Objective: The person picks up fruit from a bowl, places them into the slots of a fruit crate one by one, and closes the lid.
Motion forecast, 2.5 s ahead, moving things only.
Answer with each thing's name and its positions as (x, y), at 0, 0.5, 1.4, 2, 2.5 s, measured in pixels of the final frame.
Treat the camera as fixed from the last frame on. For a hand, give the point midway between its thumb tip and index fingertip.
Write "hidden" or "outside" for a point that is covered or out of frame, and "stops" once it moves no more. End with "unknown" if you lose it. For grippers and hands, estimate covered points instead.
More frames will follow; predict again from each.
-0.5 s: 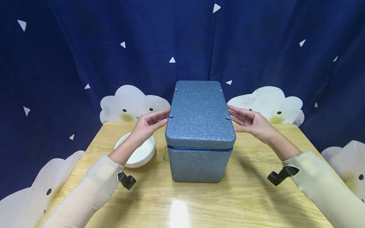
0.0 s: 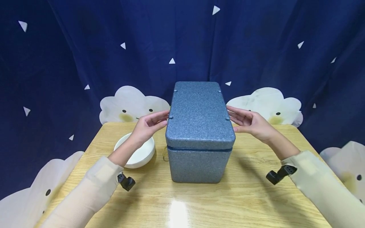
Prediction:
left hand: (170, 118) (169, 118) (169, 118) (169, 112) (180, 94)
right hand: (232, 118) (232, 118) (232, 119) (232, 114) (223, 99)

